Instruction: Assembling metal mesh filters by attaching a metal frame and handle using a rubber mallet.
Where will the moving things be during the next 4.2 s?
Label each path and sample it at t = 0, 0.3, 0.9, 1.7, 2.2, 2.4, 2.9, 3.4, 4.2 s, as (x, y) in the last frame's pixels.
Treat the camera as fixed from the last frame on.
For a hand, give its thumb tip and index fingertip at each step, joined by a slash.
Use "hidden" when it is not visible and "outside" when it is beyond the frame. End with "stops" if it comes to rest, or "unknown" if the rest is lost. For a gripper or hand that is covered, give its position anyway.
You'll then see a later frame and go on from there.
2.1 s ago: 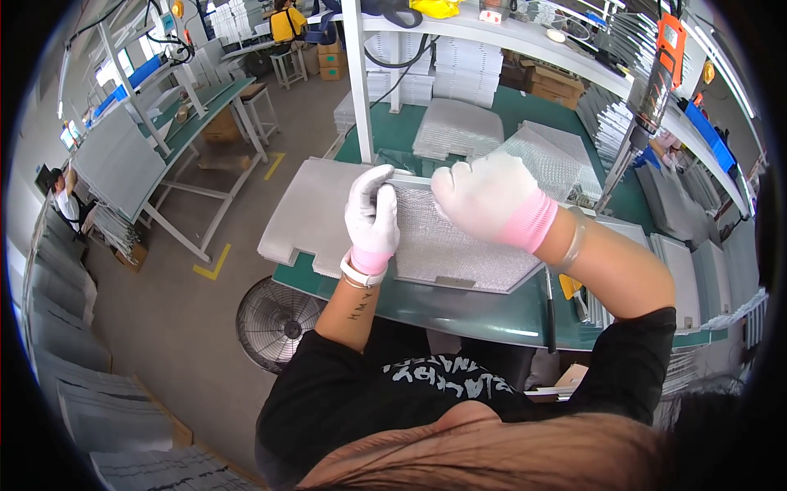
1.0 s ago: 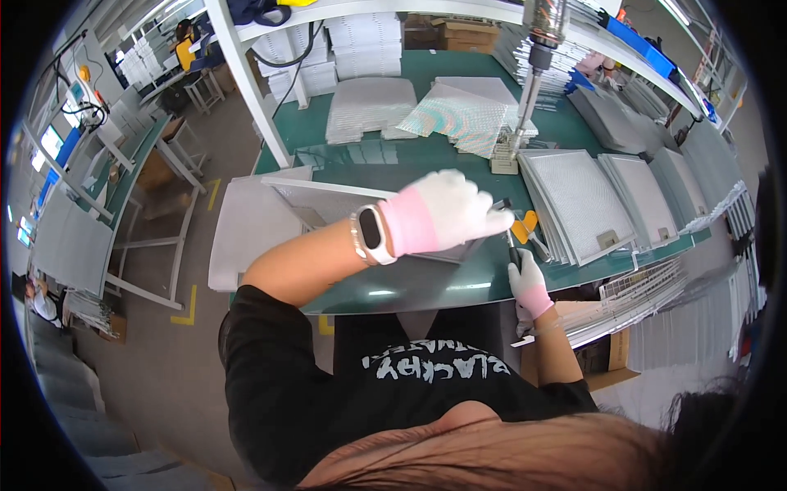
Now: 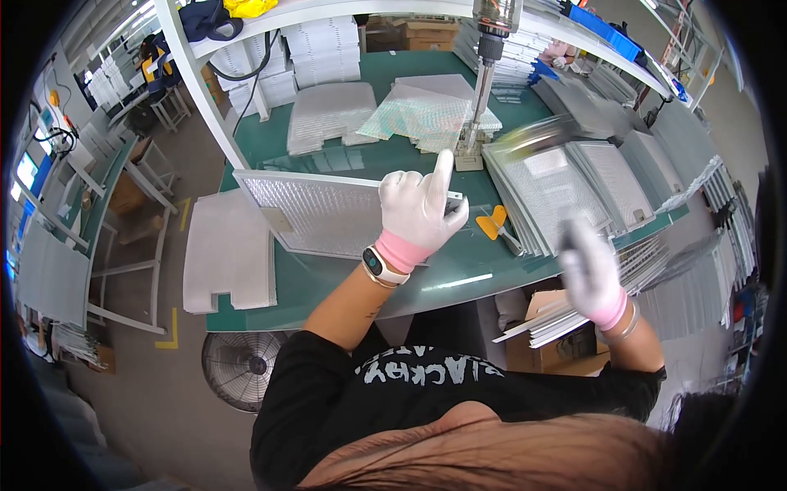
framed metal mesh filter: (342, 216) (341, 214) (335, 213) (361, 224) (478, 219) (553, 190) (546, 191) stops
rubber mallet: (559, 190) (566, 185) (470, 245) stops
fine notched mesh sheet: hidden hidden hidden hidden hidden hidden (234, 240) (234, 242) (357, 228)
left hand: (457, 198)/(444, 150) (454, 197)/(443, 148) (457, 206)/(443, 189) (226, 229)/(265, 235) (312, 193)/(339, 169) (273, 247)/(249, 232) (263, 288)/(231, 280) (205, 273)/(191, 272) (345, 189)/(331, 181)
right hand: (564, 255)/(561, 215) (551, 250)/(546, 207) (502, 92)/(541, 48) (465, 230)/(472, 204) (560, 229)/(552, 225) (596, 242)/(588, 238) (574, 238)/(585, 242) (571, 239)/(595, 241) (392, 244)/(389, 221)

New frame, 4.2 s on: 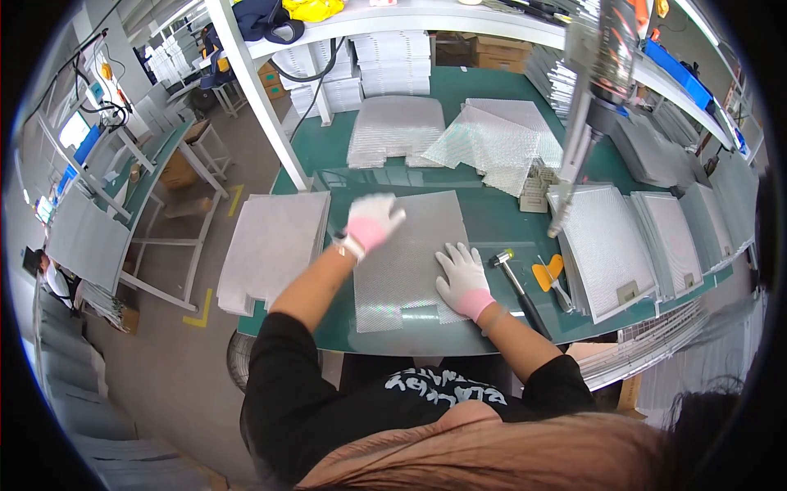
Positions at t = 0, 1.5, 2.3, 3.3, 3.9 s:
notched expanded metal mesh sheet: (482, 141) (352, 114) (377, 310) (341, 271) (380, 288)
notched expanded metal mesh sheet: (510, 153) (510, 153) (461, 188) (472, 199) (472, 199)
left hand: (403, 214)/(390, 202) (306, 129)/(307, 121) (322, 368)/(344, 344) (295, 331)/(289, 302) (318, 329)/(313, 306)
right hand: (442, 278)/(443, 253) (439, 276)/(442, 252) (506, 211)/(521, 189) (453, 293)/(448, 274) (462, 305)/(445, 294)

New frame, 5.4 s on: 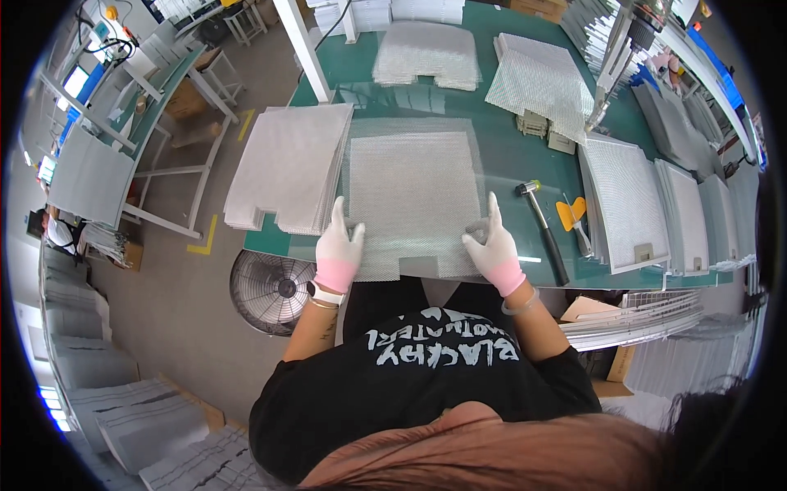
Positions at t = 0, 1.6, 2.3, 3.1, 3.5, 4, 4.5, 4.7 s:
notched expanded metal mesh sheet: (412, 203) (440, 180) hidden hidden hidden hidden hidden hidden
notched expanded metal mesh sheet: (541, 86) (549, 78) (438, 159) (437, 175) (435, 176) (441, 207) (436, 206) (445, 207)
left hand: (361, 228)/(337, 198) (403, 216)/(393, 184) (381, 197)/(362, 172) (398, 214)/(379, 183) (396, 209)/(379, 177) (399, 270)/(394, 238) (407, 303)/(417, 299) (414, 282)/(428, 284)
right hand: (469, 239)/(498, 193) (580, 102)/(594, 90) (506, 205)/(510, 180) (484, 214)/(493, 189) (487, 205)/(492, 188) (519, 122)/(533, 118) (520, 125)/(530, 110) (521, 130)/(532, 110)

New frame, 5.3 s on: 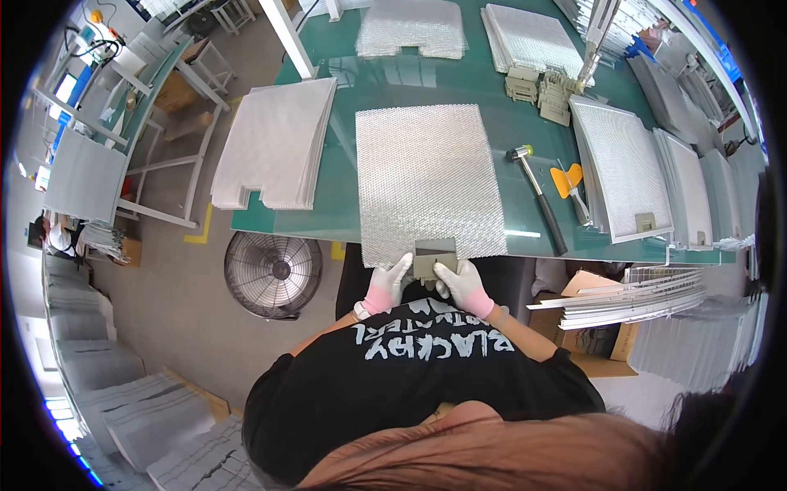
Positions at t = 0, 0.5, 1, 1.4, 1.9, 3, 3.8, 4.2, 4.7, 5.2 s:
notched expanded metal mesh sheet: (428, 179) (429, 181) (426, 180) (426, 182) (425, 183) (428, 173) (442, 208) (448, 165) (439, 141) (439, 141)
grey-green filter handle: (433, 266) (422, 281) (430, 272) (433, 274) (434, 270) (434, 259) (478, 280) (444, 231) (426, 194) (426, 194)
bendable metal frame strip: hidden hidden hidden hidden hidden hidden hidden hidden (597, 293) (431, 258)
left hand: (406, 256)/(415, 255) (408, 261)/(419, 265) (400, 254)/(420, 258) (403, 258)/(415, 259) (406, 260)/(416, 263) (434, 229)/(449, 208) (470, 268)/(483, 235) (447, 216)/(465, 193) (456, 298)/(464, 293) (305, 217)/(347, 207)
right hand: (436, 265)/(434, 273) (426, 280)/(429, 278) (431, 272)/(437, 275) (439, 271)/(436, 272) (436, 268)/(434, 268) (445, 259)/(427, 272) (485, 265)/(478, 264) (459, 267)/(456, 265) (528, 301)/(523, 297) (575, 278)/(557, 272)

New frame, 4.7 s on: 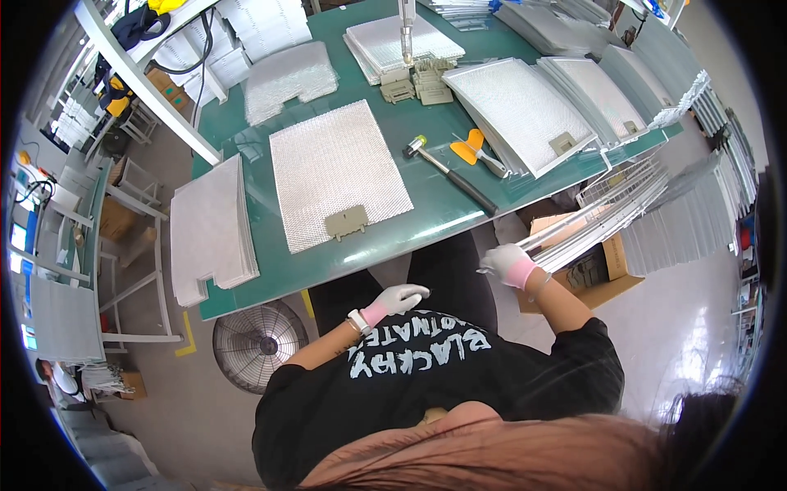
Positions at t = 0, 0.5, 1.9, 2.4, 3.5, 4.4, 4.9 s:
notched expanded metal mesh sheet: (337, 172) (337, 172) (313, 163) (311, 162) (314, 148) (236, 13) (258, 84)
grey-green filter handle: (346, 221) (346, 221) (324, 205) (320, 203) (345, 193) (287, 142) (312, 191)
bendable metal frame strip: (553, 230) (366, 272) (410, 222) (409, 219) (452, 257) (338, 250) (340, 245)
left hand: (423, 300)/(429, 292) (243, 280)/(275, 259) (370, 180)/(377, 175) (374, 177)/(377, 172) (275, 227)/(256, 207) (214, 182)/(203, 169) (236, 215)/(227, 195)
right hand: (492, 270)/(486, 269) (518, 228)/(498, 231) (418, 236)/(411, 211) (418, 237)/(411, 212) (412, 167)/(405, 163) (380, 95)/(403, 107) (396, 140)/(386, 127)

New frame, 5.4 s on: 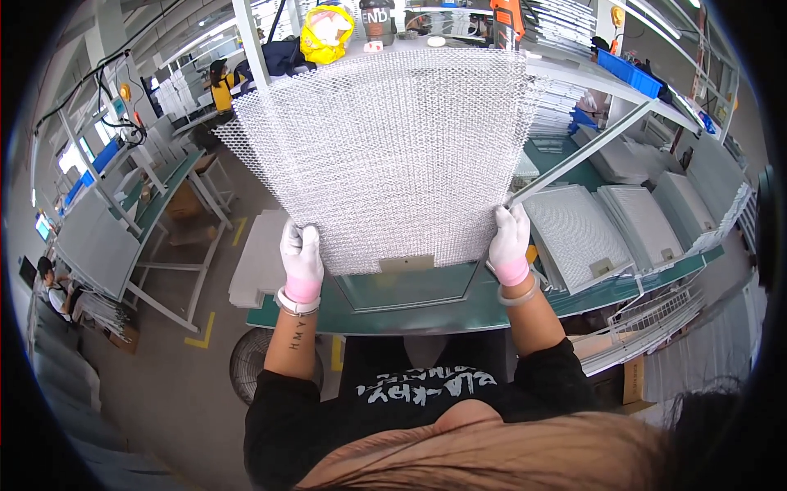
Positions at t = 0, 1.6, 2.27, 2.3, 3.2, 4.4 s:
notched expanded metal mesh sheet: (391, 162) (394, 198) (399, 220) (398, 221) (395, 226) (396, 251)
grey-green filter handle: (407, 264) (399, 277) (402, 286) (401, 287) (396, 281) (396, 294)
bendable metal frame strip: (408, 304) (401, 301) (399, 298) (399, 299) (394, 291) (393, 297)
left hand: (311, 224)/(308, 206) (315, 229)/(310, 206) (323, 251)/(317, 231) (323, 250)/(317, 231) (309, 241)/(304, 220) (327, 264)/(322, 247)
right hand: (498, 209)/(489, 192) (481, 208)/(486, 213) (482, 230)/(482, 212) (482, 230)/(482, 212) (488, 220)/(498, 208) (473, 246)/(476, 235)

